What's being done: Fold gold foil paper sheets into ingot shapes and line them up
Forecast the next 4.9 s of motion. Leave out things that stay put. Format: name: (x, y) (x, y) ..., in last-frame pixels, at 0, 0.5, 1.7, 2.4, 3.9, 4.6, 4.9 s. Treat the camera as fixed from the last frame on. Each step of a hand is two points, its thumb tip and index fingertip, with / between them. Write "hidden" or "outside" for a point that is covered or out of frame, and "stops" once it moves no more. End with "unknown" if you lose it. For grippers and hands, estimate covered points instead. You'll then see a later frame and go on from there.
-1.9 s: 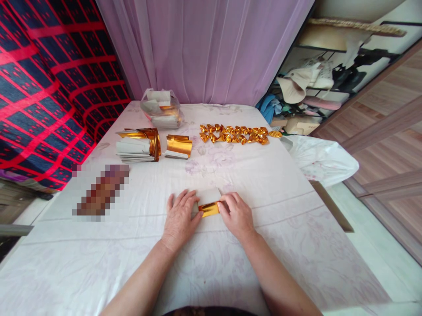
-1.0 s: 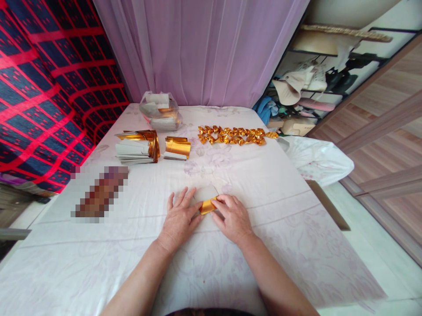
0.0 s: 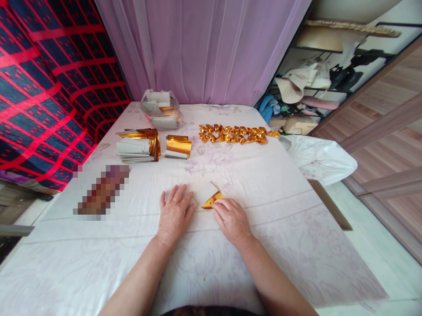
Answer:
left hand: (193, 204)/(193, 195) (200, 211)/(205, 208) (198, 209)/(202, 206) (199, 209)/(203, 203) (197, 209)/(204, 206) (206, 217)/(208, 205) (200, 208)/(196, 198)
right hand: (215, 208)/(211, 208) (215, 209)/(210, 208) (221, 203)/(219, 203) (228, 215)/(218, 215) (218, 203)/(219, 207) (219, 206)/(219, 208) (225, 201)/(224, 203)

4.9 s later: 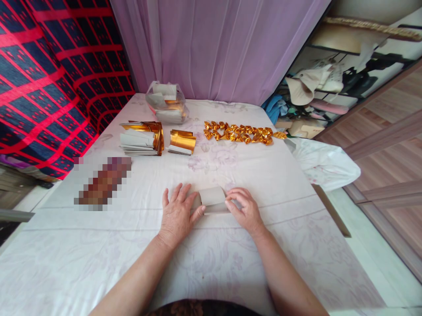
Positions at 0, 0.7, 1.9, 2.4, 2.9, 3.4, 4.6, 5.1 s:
gold foil paper sheet with grey backing: (212, 200) (220, 215) (206, 212) (204, 208) (212, 201) stops
left hand: (202, 205)/(198, 196) (202, 206)/(209, 209) (201, 198)/(198, 185) (198, 200)/(198, 184) (208, 213)/(212, 206) (203, 211)/(201, 211) (202, 207)/(198, 212) (201, 207)/(197, 212)
right hand: (228, 200)/(226, 202) (236, 200)/(229, 206) (218, 209)/(209, 188) (217, 200)/(212, 201) (221, 207)/(218, 209) (223, 208)/(221, 210) stops

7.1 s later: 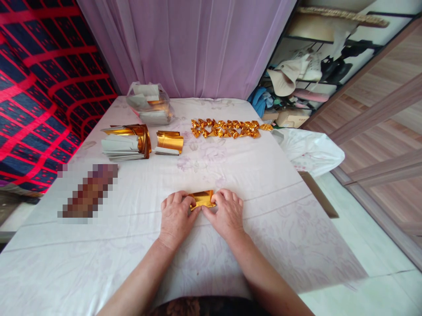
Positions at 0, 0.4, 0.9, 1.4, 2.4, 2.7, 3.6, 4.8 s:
left hand: (197, 207)/(194, 206) (196, 208)/(194, 206) (195, 208)/(194, 206) (198, 206)/(194, 206) (188, 207)/(191, 205) (195, 207)/(190, 205) (191, 208)/(190, 201) (190, 207)/(192, 204)
right hand: (205, 206)/(212, 204) (209, 205)/(212, 203) (215, 204)/(213, 204) (212, 205)/(212, 204) (219, 204)/(212, 204) (206, 206)/(212, 204) (215, 204)/(213, 199) (217, 206)/(213, 205)

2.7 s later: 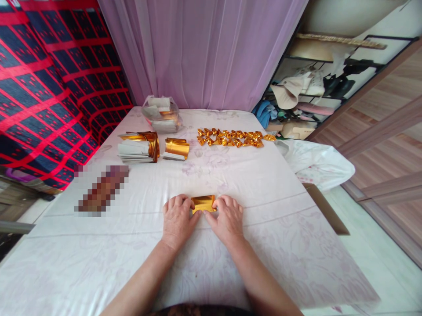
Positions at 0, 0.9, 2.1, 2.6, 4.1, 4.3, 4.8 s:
left hand: (197, 211)/(193, 209) (193, 211)/(193, 204) (193, 210)/(194, 207) (194, 209)/(191, 190) (200, 212)/(202, 206) (196, 210)/(201, 202) (208, 224)/(210, 211)
right hand: (207, 210)/(214, 209) (216, 209)/(215, 204) (218, 210)/(214, 209) (214, 204)/(213, 204) stops

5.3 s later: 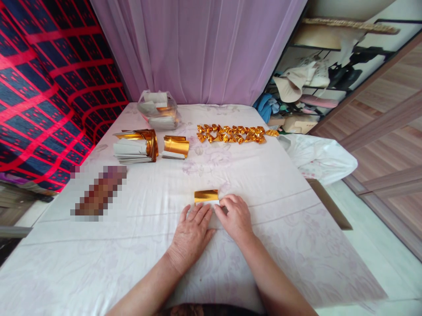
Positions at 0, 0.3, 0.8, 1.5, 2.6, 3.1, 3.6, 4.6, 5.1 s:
gold foil paper sheet with grey backing: (206, 198) (206, 198) (207, 199) (207, 199) (207, 200) (206, 200) (207, 200) (209, 205) (209, 209)
left hand: (213, 228)/(213, 211) (213, 228)/(214, 211) (213, 229)/(214, 212) (213, 228)/(213, 213) (203, 228)/(207, 216) (197, 215)/(199, 211) (199, 212)/(201, 205) (195, 217)/(201, 219) (208, 230)/(201, 223)
right hand: (217, 205)/(219, 209) (217, 205)/(219, 209) (218, 206)/(220, 210) (219, 205)/(219, 208) (218, 209)/(217, 207) (218, 209)/(218, 207) (219, 209)/(218, 200) stops

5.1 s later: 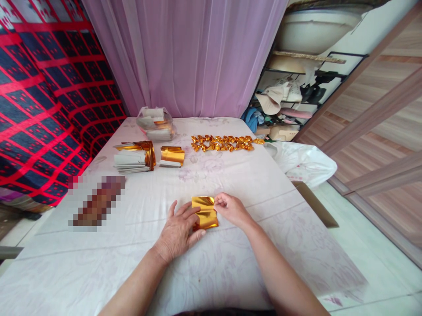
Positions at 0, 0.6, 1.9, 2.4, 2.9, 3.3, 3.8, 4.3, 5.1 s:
gold foil paper sheet with grey backing: (205, 212) (205, 206) (200, 200) (195, 212) (195, 207) (196, 206) stops
left hand: (205, 232)/(199, 226) (210, 214)/(204, 203) (196, 194)/(199, 196) (187, 211)/(188, 201) (196, 222)/(196, 214) (188, 209)/(190, 199) (191, 215)/(195, 211) (197, 225)/(200, 213) (201, 225)/(200, 212)
right hand: (216, 207)/(213, 203) (214, 200)/(212, 193) (218, 208)/(205, 197) (209, 217)/(199, 213) (207, 214)/(203, 215) (204, 205)/(205, 208) (203, 205)/(205, 209) (205, 205)/(206, 208) (208, 204)/(208, 199)

